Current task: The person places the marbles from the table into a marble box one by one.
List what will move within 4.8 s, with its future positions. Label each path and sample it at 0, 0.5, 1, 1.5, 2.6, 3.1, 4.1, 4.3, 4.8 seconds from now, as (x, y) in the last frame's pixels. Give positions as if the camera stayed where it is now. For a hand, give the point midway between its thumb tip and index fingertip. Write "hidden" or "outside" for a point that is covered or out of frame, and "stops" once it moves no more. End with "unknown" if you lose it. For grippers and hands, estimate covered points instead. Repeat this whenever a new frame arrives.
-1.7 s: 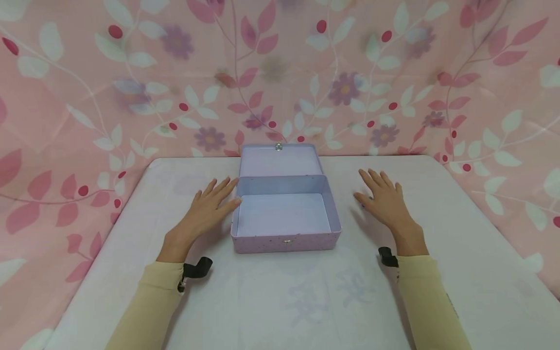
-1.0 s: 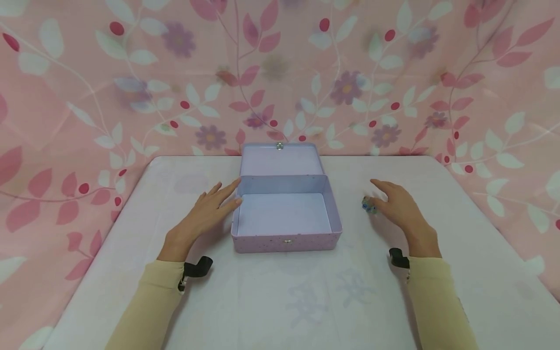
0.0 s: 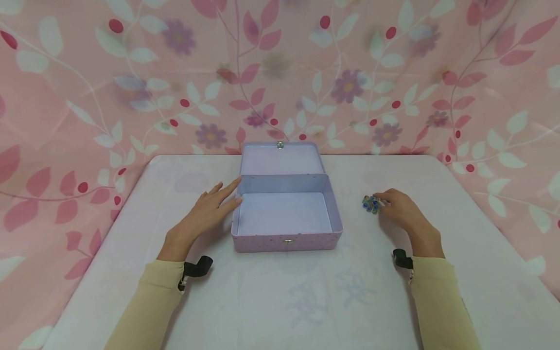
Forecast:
green glass marble: (382, 203) (382, 204) (386, 206) (388, 199) (359, 185) (330, 190) (303, 212) (302, 215) (302, 219)
right hand: (379, 202) (382, 205) (383, 211) (384, 201) (356, 186) (328, 192) (298, 218) (297, 219) (302, 223)

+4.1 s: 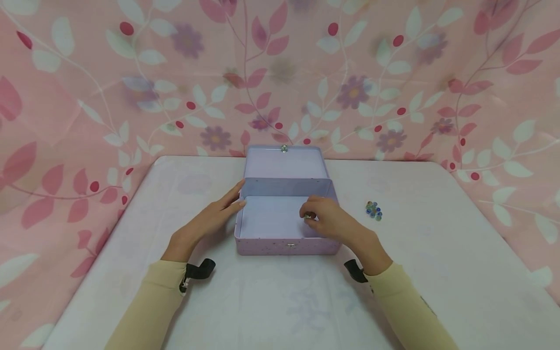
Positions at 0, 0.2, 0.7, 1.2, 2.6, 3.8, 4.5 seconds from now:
green glass marble: (307, 216) (306, 219) (307, 222) (307, 222) (286, 205) stops
right hand: (302, 222) (301, 223) (305, 227) (303, 224) (340, 188) (375, 204) (379, 208)

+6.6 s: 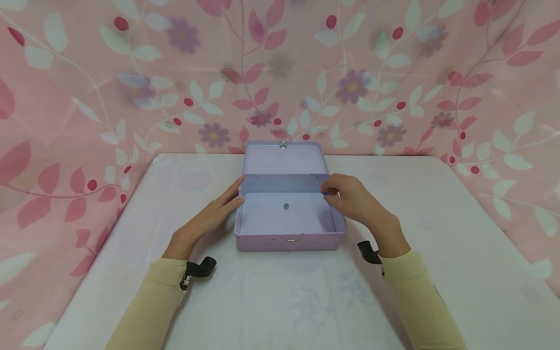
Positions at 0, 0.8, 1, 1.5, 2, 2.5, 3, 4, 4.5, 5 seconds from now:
dark blue glass marble: (326, 195) (310, 210) (310, 213) (310, 217) (312, 215) (267, 206) stops
right hand: (323, 197) (304, 213) (304, 217) (309, 219) (303, 214) (310, 205) (331, 189) (369, 193) (370, 199) (370, 200)

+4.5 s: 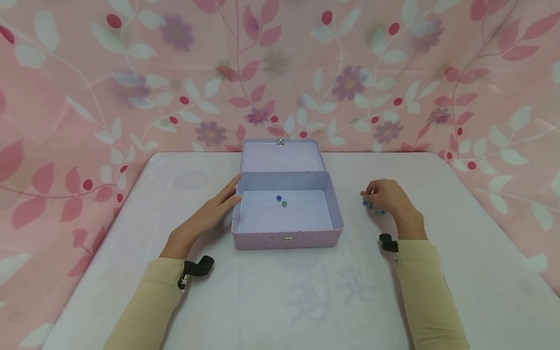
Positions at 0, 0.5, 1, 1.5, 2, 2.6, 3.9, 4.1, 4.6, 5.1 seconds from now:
green glass marble: (368, 196) (367, 196) (363, 187) (345, 177) (324, 181) (303, 198) (301, 213) (276, 201) stops
right hand: (367, 196) (368, 197) (362, 187) (346, 178) (326, 182) (303, 202) (299, 215) (298, 209) (309, 194) (334, 180)

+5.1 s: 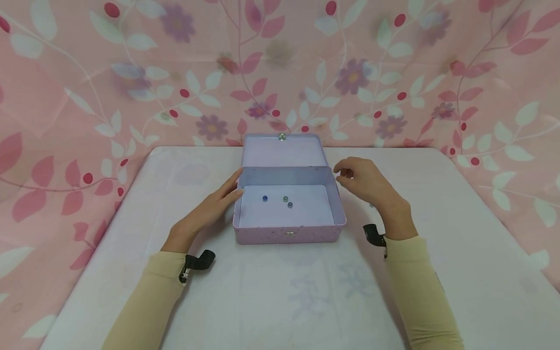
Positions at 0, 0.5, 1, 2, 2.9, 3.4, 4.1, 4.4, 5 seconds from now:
amber glass marble: (373, 201) (373, 201) (373, 201) (377, 193) (355, 188) (334, 192) (316, 204) (310, 207) (304, 212)
right hand: (337, 176) (361, 182) (372, 194) (376, 197) (354, 189) (334, 195) (313, 208) (307, 211) (304, 215)

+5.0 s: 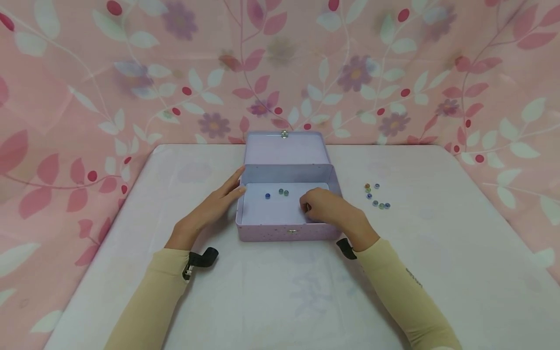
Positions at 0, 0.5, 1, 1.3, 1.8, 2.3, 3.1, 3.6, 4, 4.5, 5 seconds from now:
amber glass marble: (306, 209) (299, 202) (291, 194) stops
light blue glass marble: (377, 186) (377, 186) (377, 186) (377, 186) (377, 186) (377, 186) (378, 185) (377, 186) (374, 177) (364, 165) (338, 176)
right hand: (307, 213) (296, 204) (311, 179) (330, 167) (361, 164) (375, 172) (378, 187) (376, 188) (372, 176) (363, 166) (336, 176)

